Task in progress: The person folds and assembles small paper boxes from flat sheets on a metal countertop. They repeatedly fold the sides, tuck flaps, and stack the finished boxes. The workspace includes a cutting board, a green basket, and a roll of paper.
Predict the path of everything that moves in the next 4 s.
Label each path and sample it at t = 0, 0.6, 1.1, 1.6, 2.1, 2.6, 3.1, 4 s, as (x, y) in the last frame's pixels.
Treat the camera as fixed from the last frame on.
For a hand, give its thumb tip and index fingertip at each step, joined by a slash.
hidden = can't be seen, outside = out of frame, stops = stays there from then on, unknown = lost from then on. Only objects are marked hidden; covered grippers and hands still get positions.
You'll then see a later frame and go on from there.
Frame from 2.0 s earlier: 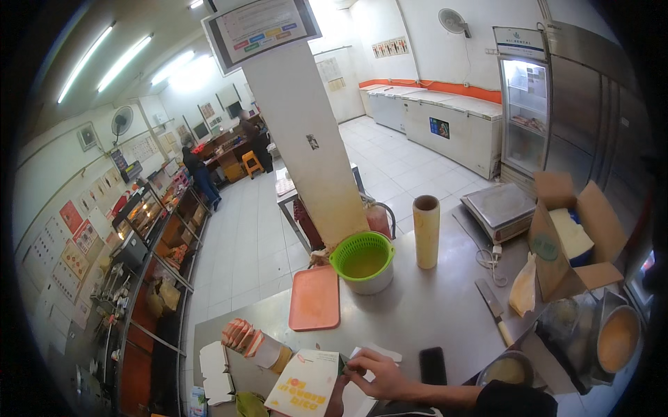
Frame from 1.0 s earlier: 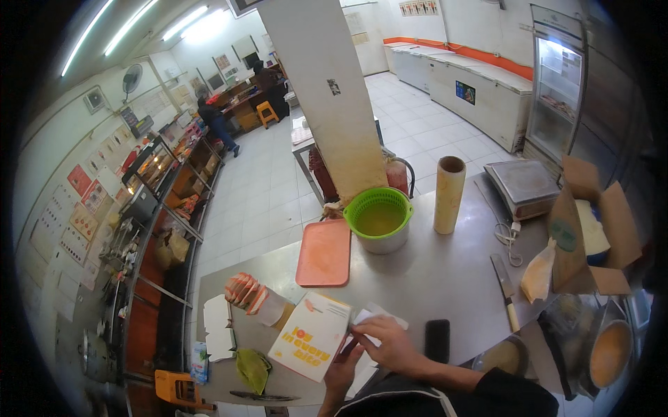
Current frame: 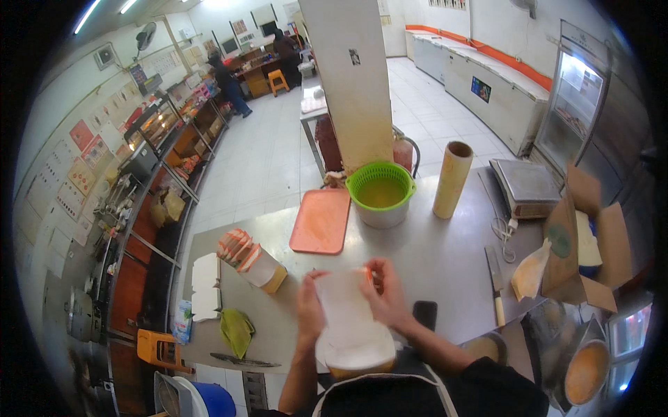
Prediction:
printed paper takeaway box: (353, 325) (345, 323) (338, 296) (291, 347) (310, 317) (331, 280) (307, 255) (249, 250)
left hand: (308, 276)/(324, 274) (309, 282)/(323, 291) (324, 321)/(318, 307) (318, 370)/(303, 365) (274, 343)/(269, 327) (240, 271)/(225, 229) (227, 246)/(220, 232) (232, 252)/(226, 238)
right hand: (362, 279)/(367, 266) (346, 289)/(342, 297) (356, 284)/(349, 285) (285, 347)/(280, 335) (263, 323)/(264, 288) (295, 312)/(323, 280) (272, 274)/(290, 247) (231, 269)/(253, 239)

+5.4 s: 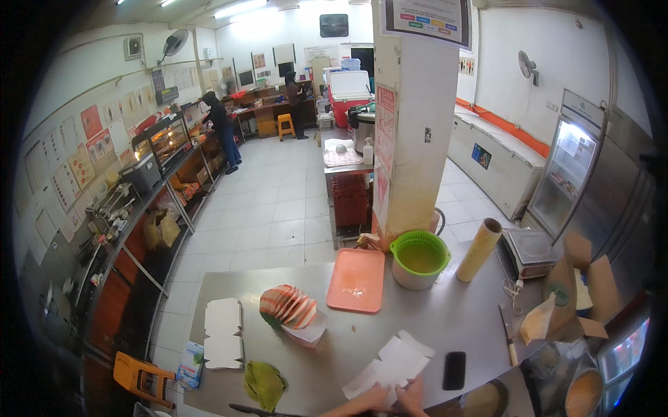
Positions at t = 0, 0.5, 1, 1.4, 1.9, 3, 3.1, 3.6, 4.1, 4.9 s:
printed paper takeaway box: (390, 369) (392, 371) (391, 375) (403, 374) (395, 372) (402, 351) (407, 351) (412, 329) (359, 361) (326, 373)
pile of flat white box blanks: (390, 370) (392, 372) (390, 376) (401, 376) (391, 373) (411, 366) stops
left hand: (396, 410)/(387, 384) (400, 400)/(388, 387) (386, 398)/(380, 394) (372, 390)/(372, 391) (405, 399)/(385, 386) (416, 392)/(412, 379) (410, 392)/(407, 380) (385, 381)/(383, 380) (386, 383)/(381, 373) (364, 391)/(360, 385)
right hand: (399, 389)/(419, 377) (401, 380)/(400, 381) (396, 394)/(401, 385) (408, 384)/(415, 374) (407, 383)/(409, 381) (399, 363)/(396, 363) (408, 364)/(406, 368) (409, 373)/(410, 369) (395, 377)/(393, 374) (385, 397)/(373, 387)

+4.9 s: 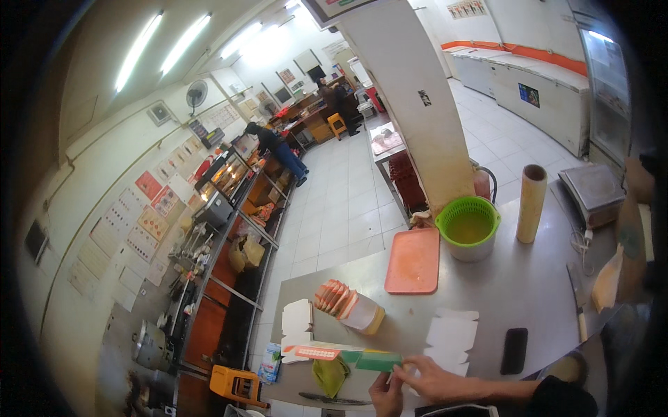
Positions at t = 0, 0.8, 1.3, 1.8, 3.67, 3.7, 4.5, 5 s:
printed paper takeaway box: (344, 357) (383, 355) (385, 374) (383, 362) (411, 354) (411, 354) (415, 325) (361, 359)
left hand: (401, 376)/(399, 370) (408, 356)/(401, 345) (403, 357)/(393, 344) (414, 365)/(407, 354) (419, 365)/(418, 355) (419, 365)/(419, 354) (424, 366)/(426, 360) (415, 360)/(413, 356)
right hand: (412, 383)/(400, 373) (434, 357)/(433, 345) (430, 362)/(432, 355) (430, 375)/(421, 362) (426, 358)/(429, 349) (426, 358)/(429, 348) (437, 358)/(430, 352) (420, 355)/(416, 350)

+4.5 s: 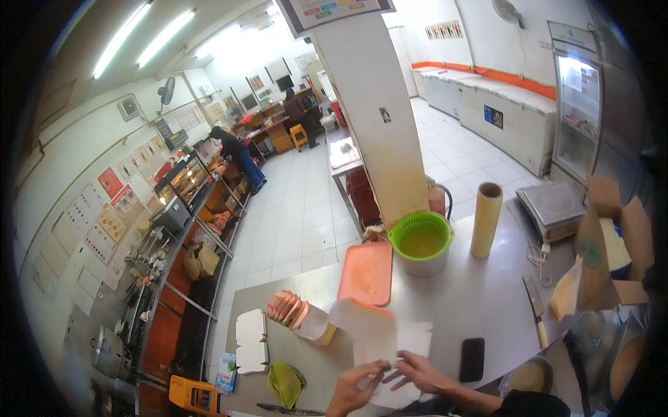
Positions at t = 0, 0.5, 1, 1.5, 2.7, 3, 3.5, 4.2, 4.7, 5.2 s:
printed paper takeaway box: (367, 336) (315, 369) (309, 389) (294, 395) (296, 360) (307, 355) (304, 365) (316, 354) (326, 350) (309, 351)
left hand: (379, 375)/(381, 369) (370, 370)/(368, 366) (353, 361)/(353, 358) (337, 379)/(340, 378) (326, 375)/(315, 366) (336, 375)/(324, 364) (325, 375)/(323, 367) (338, 369)/(333, 363) (345, 353)/(338, 343) (327, 363)/(318, 353)
right hand: (391, 367)/(385, 361) (374, 364)/(369, 360) (331, 362)/(327, 357) (299, 369)/(292, 366) (321, 389)/(316, 360) (332, 368)/(330, 351) (324, 371)/(323, 366) (328, 369)/(326, 347) (349, 360)/(338, 346) (337, 360)/(326, 347)

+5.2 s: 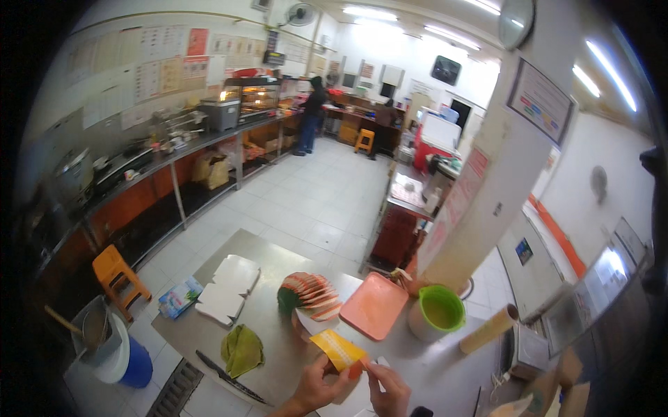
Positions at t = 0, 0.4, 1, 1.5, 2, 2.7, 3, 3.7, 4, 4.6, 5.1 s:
printed paper takeaway box: (339, 355) (338, 364) (338, 351) (345, 339) (336, 371) (315, 398) (313, 399) (335, 386) (342, 389) (374, 382) (310, 298)
left hand: (345, 373)/(341, 360) (358, 383)/(352, 377) (348, 375)/(348, 368) (359, 379)/(360, 358) (338, 385)/(337, 366) (296, 354)/(308, 362) (321, 358)/(321, 361) (338, 383)/(340, 378) (341, 383)/(336, 389) (324, 314)/(325, 277) (310, 285)/(315, 275)
right hand: (368, 378)/(370, 363) (367, 381)/(373, 376) (359, 373)/(363, 364) (358, 377)/(362, 363) (354, 401)/(366, 385) (342, 414)/(338, 398) (352, 392)/(348, 392) (367, 376)/(364, 373) (361, 371)/(368, 366) (350, 392)/(396, 372) (295, 314)/(333, 288)

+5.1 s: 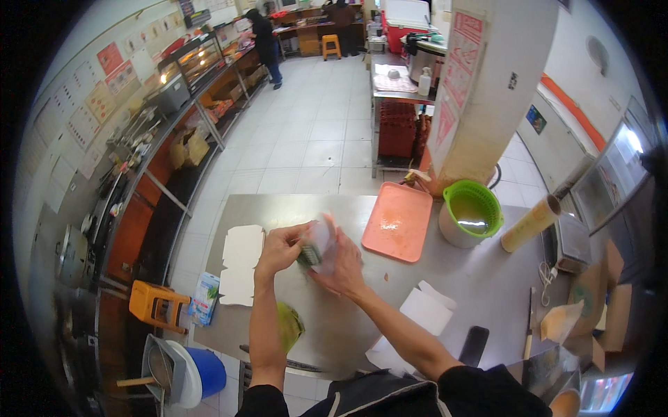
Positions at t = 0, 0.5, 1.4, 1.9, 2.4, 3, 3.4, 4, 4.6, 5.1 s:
printed paper takeaway box: (320, 248) (339, 268) hidden hidden hidden hidden hidden hidden hidden hidden
printed paper takeaway box: (414, 325) (414, 325) (414, 325) (414, 325) (411, 337) (441, 352) (455, 362) (427, 382) (423, 388) (411, 385)
left hand: (312, 239)/(314, 224) (320, 300)/(305, 296) (374, 335)/(375, 329) (366, 346)/(365, 341) (364, 352)/(356, 348) (378, 354)/(363, 330) (395, 326)/(390, 314) (360, 344)/(361, 333) (374, 349)/(373, 349) (370, 350)/(366, 341)
right hand: (311, 275)/(341, 230) (389, 324)/(416, 303) (389, 353)/(391, 336) (384, 356)/(391, 338) (388, 366)/(384, 353) (418, 337)/(418, 329) (435, 332)/(450, 307) (406, 358)/(412, 350) (398, 366)/(402, 356) (393, 365)/(400, 356)

